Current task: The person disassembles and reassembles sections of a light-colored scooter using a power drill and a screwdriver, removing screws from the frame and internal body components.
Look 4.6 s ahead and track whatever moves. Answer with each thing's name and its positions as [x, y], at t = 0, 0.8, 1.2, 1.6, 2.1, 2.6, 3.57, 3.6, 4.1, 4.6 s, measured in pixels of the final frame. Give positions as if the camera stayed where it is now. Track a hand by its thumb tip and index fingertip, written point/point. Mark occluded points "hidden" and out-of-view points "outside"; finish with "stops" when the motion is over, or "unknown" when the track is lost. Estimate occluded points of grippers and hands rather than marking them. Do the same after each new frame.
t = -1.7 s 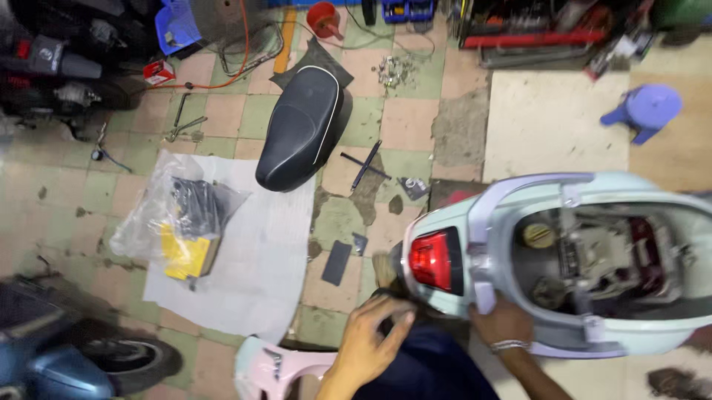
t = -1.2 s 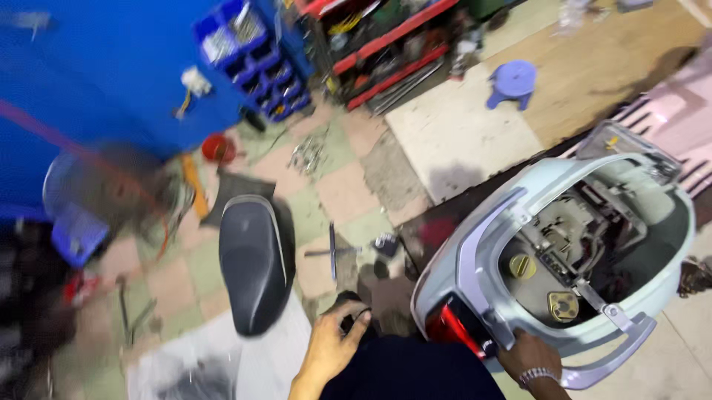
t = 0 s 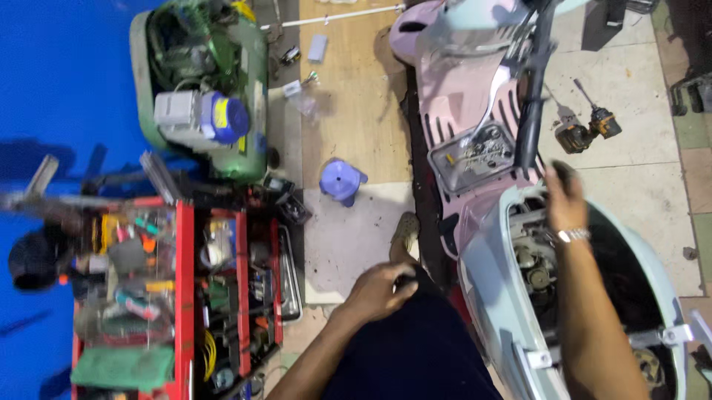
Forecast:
scooter handlebar with black grips: [538, 61] outside outside stops
left hand: [417, 290]/[413, 275] [407, 164]/[414, 160] [426, 142]/[430, 132] [430, 157]/[434, 154] [429, 335]/[438, 330] outside outside outside outside outside
right hand: [551, 175]/[547, 171] [395, 23]/[383, 62] [461, 145]/[464, 161] [441, 174]/[444, 184] [421, 335]/[421, 339] outside outside outside outside outside

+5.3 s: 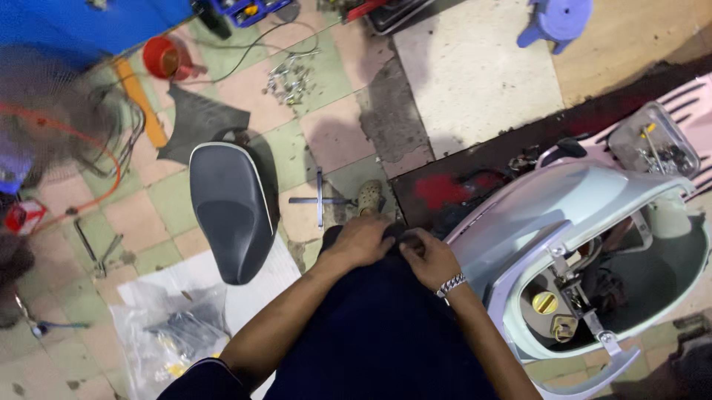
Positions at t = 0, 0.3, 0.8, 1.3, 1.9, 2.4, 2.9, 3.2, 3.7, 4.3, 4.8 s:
red and black cordless drill: hidden hidden hidden hidden [552, 131] [522, 102] [618, 168] [675, 275] [651, 261] [634, 267] [634, 268]
left hand: [393, 242]/[391, 228] [453, 189]/[450, 176] [552, 103]/[549, 101] [505, 163]/[512, 164] [521, 143]/[525, 154] [558, 114]/[564, 119] [708, 146]/[696, 153] [680, 134]/[674, 133] [651, 162]/[655, 161] [651, 177]/[659, 181] [655, 186]/[666, 185]
right hand: [403, 247]/[408, 237] [453, 197]/[452, 193] [562, 119]/[555, 121] [488, 137]/[485, 137] [491, 125]/[487, 139] [508, 95]/[510, 106] [629, 152]/[629, 161] [670, 268]/[675, 280] [642, 270]/[661, 272] [628, 269]/[633, 269] [627, 272]/[629, 270]

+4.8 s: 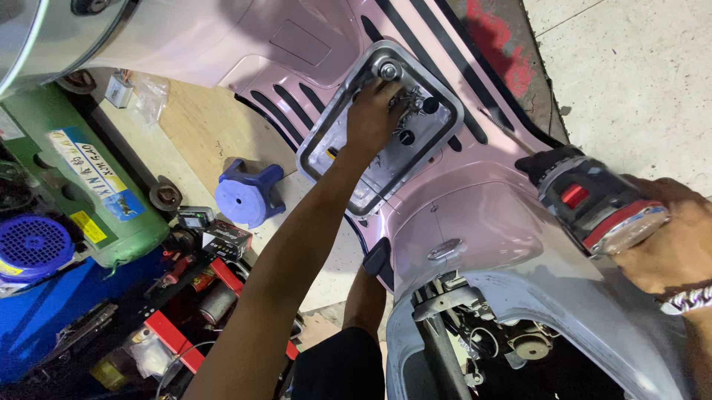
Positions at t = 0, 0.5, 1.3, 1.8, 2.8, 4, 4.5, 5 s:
red and black cordless drill: [587, 198] [582, 206] [573, 233] [561, 228] [503, 123] [512, 130] [511, 131] [487, 125]
small metal screw: hidden hidden [409, 188] [413, 192] hidden [404, 194] [399, 196] [423, 204]
left hand: [404, 104]/[402, 83] [396, 132]/[389, 123] [377, 185]/[388, 182] [386, 187]/[397, 186] [428, 206]/[434, 198] [387, 196]/[394, 192] [386, 201]/[394, 197] [412, 210]/[416, 203]
right hand: [590, 250]/[592, 204] [595, 260]/[593, 218] [571, 261]/[566, 227] [558, 256]/[553, 220] [512, 196]/[500, 150] [524, 200]/[524, 176] [519, 200]/[511, 169] [495, 171]/[494, 121]

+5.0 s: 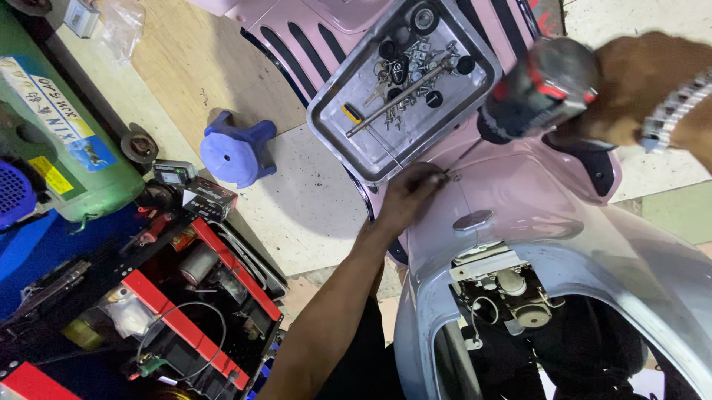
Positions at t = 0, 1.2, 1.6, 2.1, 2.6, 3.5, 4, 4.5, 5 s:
red and black cordless drill: [542, 91] [401, 83] [402, 88] [407, 84] [418, 80] [396, 293] [359, 330] [335, 310] [336, 323]
left hand: [435, 179]/[439, 172] [448, 182]/[451, 175] [447, 172]/[450, 164] [453, 155]/[452, 158] [454, 153]/[456, 154] [399, 115]/[409, 93] [422, 113]/[426, 100] [421, 59]/[425, 44] [414, 90]/[414, 81]
right hand: [544, 142]/[548, 88] [451, 72]/[418, 26] [446, 75]/[418, 38] [456, 82]/[408, 34] [473, 67]/[442, 39] [358, 318]/[407, 285] [316, 348]/[351, 319] [288, 325]/[318, 300] [290, 332]/[312, 312]

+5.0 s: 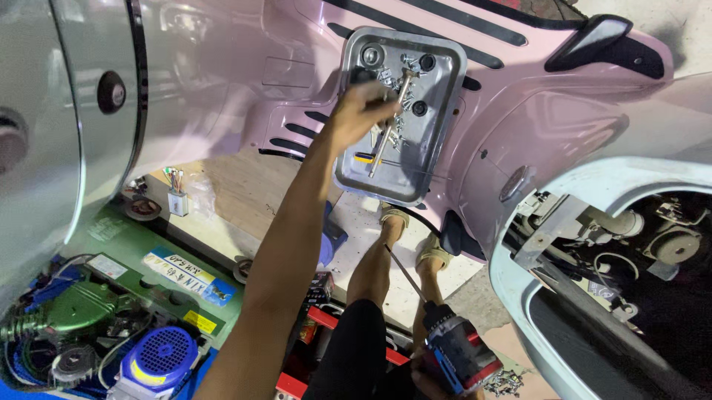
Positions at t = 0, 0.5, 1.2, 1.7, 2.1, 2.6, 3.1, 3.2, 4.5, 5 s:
red and black cordless drill: [459, 351] outside [572, 361] [561, 276] [565, 286] [588, 299] [598, 294] [581, 289] [460, 260] [460, 260]
small metal screw: hidden [426, 287] [466, 298] [502, 235] [514, 217] [550, 209] hidden hidden hidden hidden
left hand: [397, 109]/[394, 103] [415, 271]/[420, 263] [461, 301]/[466, 292] [493, 232]/[494, 227] [487, 220]/[484, 212] [476, 244]/[512, 238] [528, 244]/[527, 239] [523, 243]/[521, 235] [521, 236]/[524, 226] [490, 248]/[504, 235]
right hand: [419, 378]/[430, 350] [483, 399]/[488, 380] [546, 360]/[552, 351] [546, 271]/[543, 267] [540, 280]/[542, 273] [551, 284]/[561, 273] [546, 285]/[565, 268] [541, 283]/[558, 265] [539, 297]/[548, 274] [528, 307]/[544, 282]

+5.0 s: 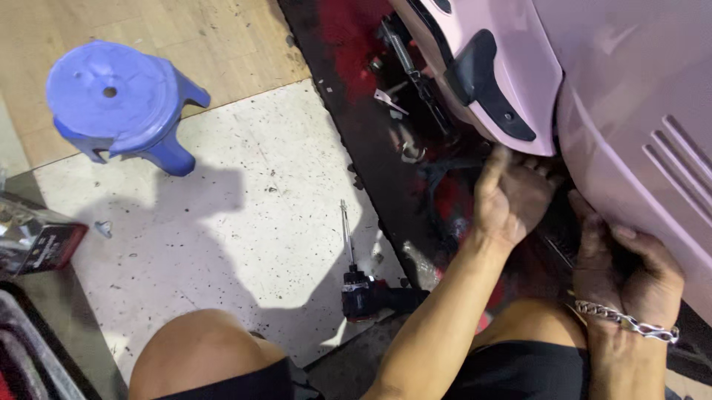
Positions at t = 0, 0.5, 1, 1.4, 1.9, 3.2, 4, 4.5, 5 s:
left hand: [516, 152]/[540, 137] [538, 156]/[537, 137] [562, 158]/[551, 142] [530, 170]/[532, 154] [483, 133]/[516, 125] [479, 128]/[504, 136] [476, 121]/[504, 125] [473, 117]/[503, 116] [478, 178]/[505, 166]
right hand: [614, 228]/[642, 179] [622, 217]/[657, 176] [616, 218]/[654, 171] [608, 218]/[648, 168] [597, 220]/[613, 184] [579, 175]/[592, 160] [589, 158]/[606, 144] [576, 154]/[595, 138] [555, 153]/[575, 135]

